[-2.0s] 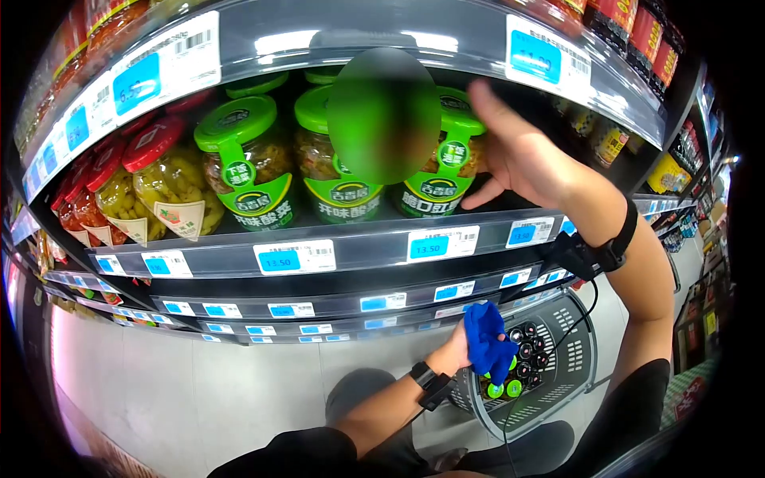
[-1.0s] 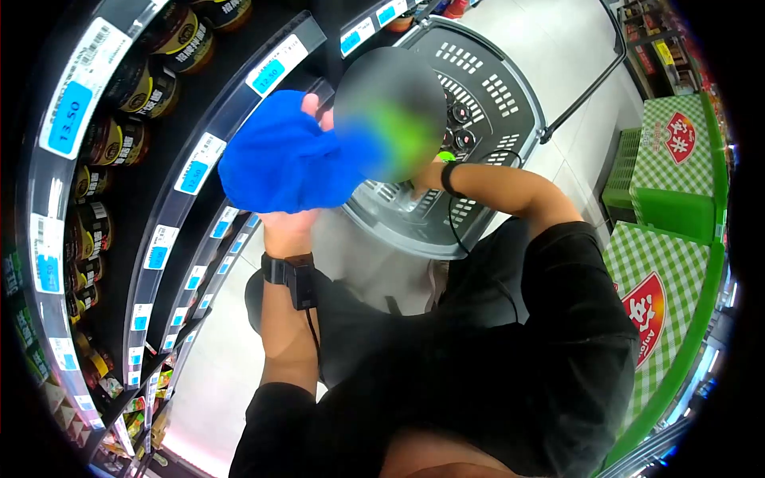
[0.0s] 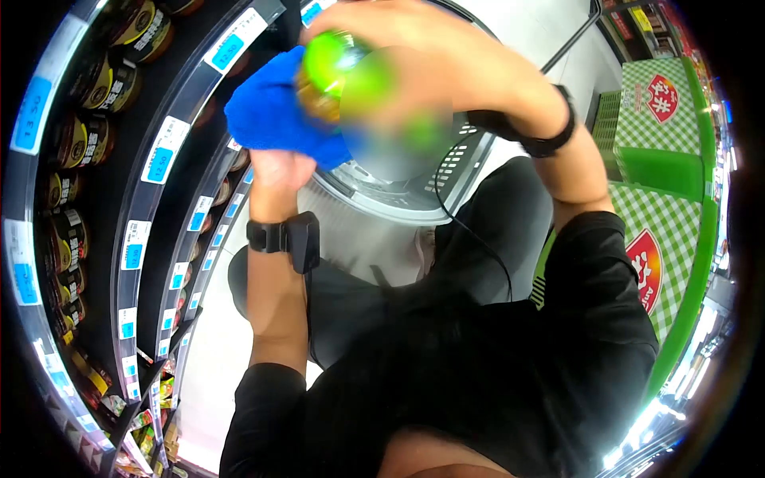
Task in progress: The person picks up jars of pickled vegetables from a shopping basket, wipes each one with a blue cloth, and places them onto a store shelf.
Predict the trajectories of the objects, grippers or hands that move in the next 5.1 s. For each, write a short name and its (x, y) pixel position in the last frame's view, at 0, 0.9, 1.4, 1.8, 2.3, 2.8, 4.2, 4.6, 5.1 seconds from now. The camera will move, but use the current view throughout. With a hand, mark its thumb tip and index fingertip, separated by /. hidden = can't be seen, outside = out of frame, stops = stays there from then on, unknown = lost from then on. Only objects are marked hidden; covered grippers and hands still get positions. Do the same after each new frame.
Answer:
blue cloth: (273, 114) (310, 157) (299, 161) (292, 159) (288, 157) (283, 162) (279, 111) (312, 96) (392, 184)
green-lidded pickle jar: (338, 81) (244, 110) (237, 114) (227, 115) (223, 113) (212, 128) (299, 65) (346, 94) (400, 117)
left hand: (247, 89)/(288, 59) (206, 127)/(269, 78) (202, 128)/(261, 85) (195, 132)/(251, 86) (188, 132)/(252, 85) (182, 138)/(238, 93) (258, 85)/(290, 62) (304, 82)/(342, 66) (373, 120)/(391, 97)
right hand: (363, 107)/(319, 38) (392, 116)/(382, 102) (415, 95)/(399, 82) (413, 104)/(397, 92) (400, 108)/(392, 89) (389, 121)/(385, 103) (291, 128)/(275, 31) (335, 148)/(330, 68) (410, 183)/(396, 44)

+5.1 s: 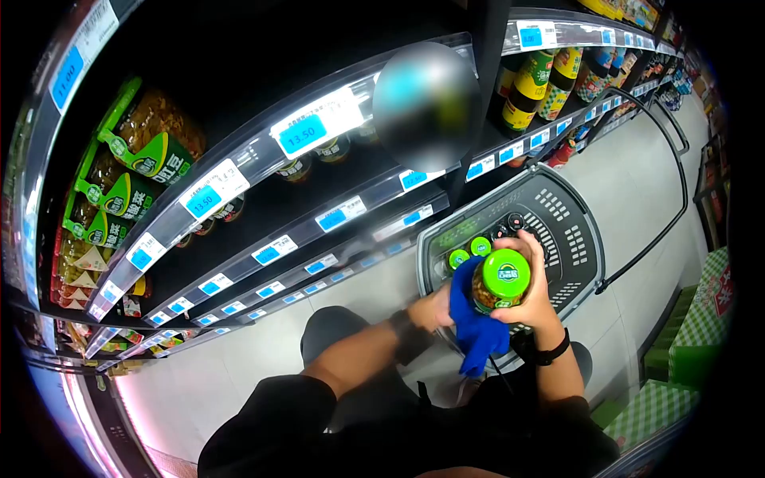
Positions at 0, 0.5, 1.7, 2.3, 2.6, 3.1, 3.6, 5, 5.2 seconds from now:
blue cloth: (473, 323) (454, 279) (455, 287) (463, 311) (464, 318) (452, 318) (453, 315) (459, 313) (460, 312)
green-lidded pickle jar: (500, 281) (460, 309) (451, 330) (401, 223) (249, 43) hidden hidden hidden hidden
left hand: (483, 275)/(501, 263) (462, 276)/(480, 279) (457, 284)/(479, 290) (472, 276)/(486, 294) (477, 280)/(489, 302) (461, 283)/(471, 299) (459, 279)/(470, 301) (464, 277)/(477, 290) (464, 273)/(478, 289)
right hand: (486, 324)/(517, 233) (461, 323)/(465, 290) (450, 351)/(448, 309) (426, 192)/(384, 157) outside/(235, 12) (179, 43)/(194, 34) (152, 50)/(174, 42) (117, 82)/(153, 71) (122, 74)/(155, 63)

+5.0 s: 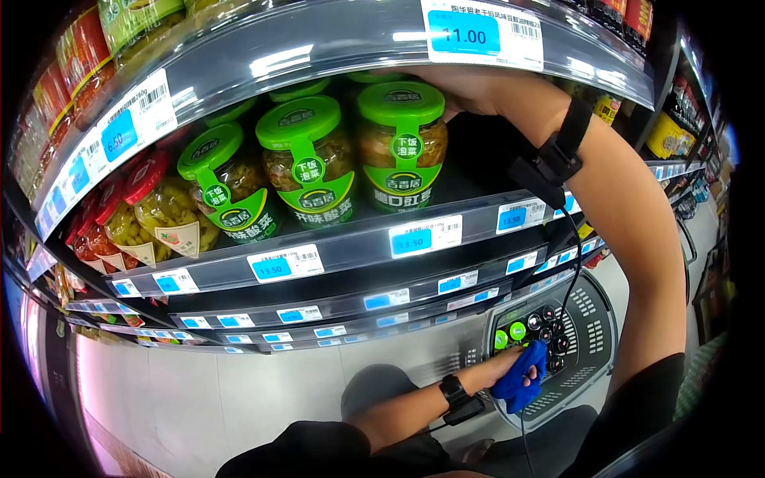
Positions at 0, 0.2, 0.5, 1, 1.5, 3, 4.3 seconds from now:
blue cloth: (521, 376) (523, 376) (525, 371) (508, 348) (508, 338) (500, 333) (494, 331)
green-lidded pickle jar: (402, 143) (402, 143) (402, 143) (402, 143) (402, 143) (402, 143) (392, 101)
left hand: (531, 348)/(538, 359) (533, 345)/(539, 358) (537, 346)/(543, 360) (508, 321)/(524, 328) (510, 313)/(523, 318) (492, 305)/(512, 316) (492, 303)/(508, 312)
right hand: (376, 64)/(376, 77) (387, 60)/(386, 72) (487, 103)/(466, 91) (605, 294)/(597, 290) (420, 69)/(408, 68) unknown

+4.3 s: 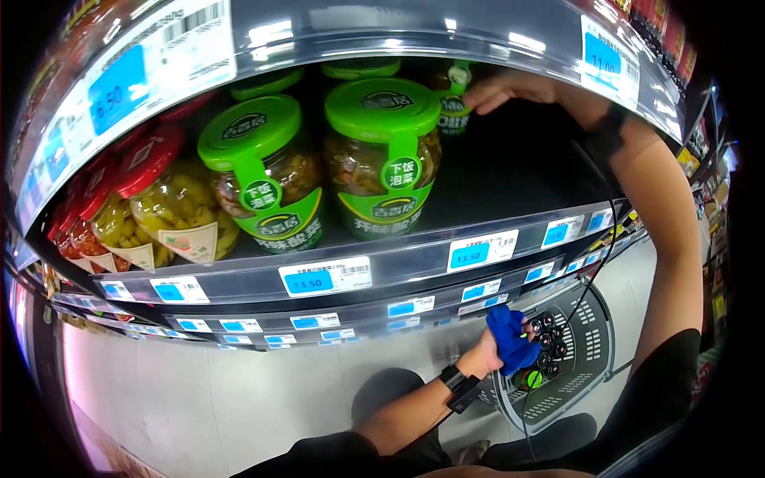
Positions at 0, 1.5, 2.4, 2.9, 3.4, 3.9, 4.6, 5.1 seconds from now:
blue cloth: (510, 338) hidden (509, 333) (522, 333) (546, 352) (548, 343) (551, 365) (538, 363)
green-lidded pickle jar: (448, 98) hidden hidden hidden hidden (343, 106) hidden hidden
green-lidded pickle jar: hidden hidden (509, 358) (562, 350) (552, 342) (556, 347) (562, 354) (557, 343)

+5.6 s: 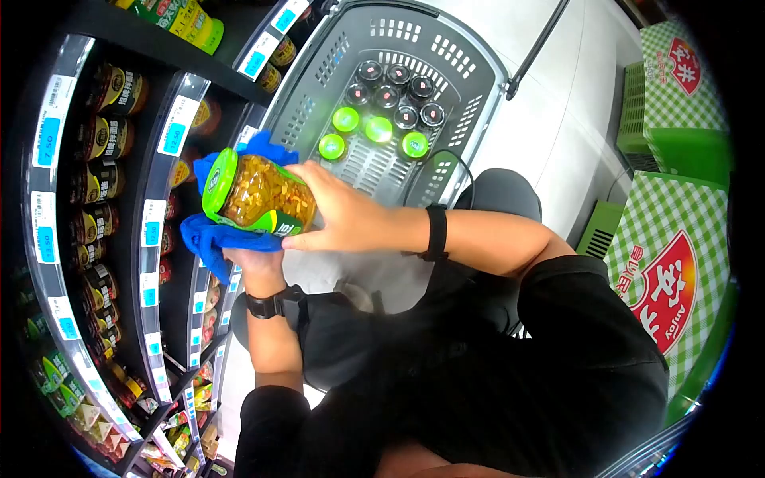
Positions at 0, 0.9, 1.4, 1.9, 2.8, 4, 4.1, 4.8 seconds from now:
blue cloth: (221, 237) (267, 203) (281, 215) (283, 205) (253, 203) (221, 226) (217, 223) (193, 230)
green-lidded pickle jar: (259, 195) (305, 203) (317, 207) (312, 230) (274, 165) (28, 301) (28, 300) (40, 317)
left hand: (195, 220)/(228, 158) (251, 188)/(271, 180) (272, 209)/(285, 184) (305, 201)/(317, 178) (232, 168)/(263, 145) (183, 201)/(205, 195) (181, 201)/(203, 190) (167, 224)/(192, 192)
right hand: (291, 250)/(286, 170) (328, 165)/(316, 189) (326, 175)/(315, 164) (322, 176)/(308, 167) (272, 238)/(240, 143) unknown

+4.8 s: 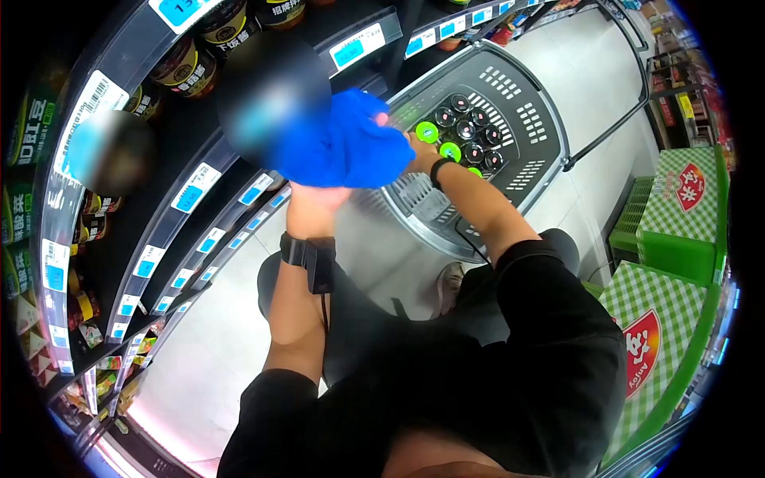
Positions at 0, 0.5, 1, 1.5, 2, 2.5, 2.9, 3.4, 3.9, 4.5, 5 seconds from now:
blue cloth: (344, 143) (324, 145) (426, 136) (404, 179) (406, 142) (406, 126) (412, 126) (419, 136) (410, 129) (406, 171) (347, 153)
green-lidded pickle jar: hidden (413, 138) (441, 109) (445, 172) (449, 108) (438, 154) (451, 157) (462, 149) (433, 167) outside hidden
left hand: (322, 119)/(362, 108) (344, 121)/(357, 113) (414, 137)/(400, 98) (418, 140)/(432, 142) (415, 107)/(436, 91) (424, 133)/(433, 118) (420, 129)/(446, 126) (426, 130)/(424, 111) (453, 210)/(454, 144) (397, 117)/(427, 118) (341, 105)/(353, 128)
right hand: (402, 167)/(403, 139) (415, 139)/(422, 115) (427, 122)/(432, 93) (446, 201)/(435, 143) (436, 157)/(462, 94) (448, 187)/(451, 116) (457, 191)/(460, 118) (455, 174)/(467, 123) (438, 208)/(451, 126) (322, 147)/outside unknown

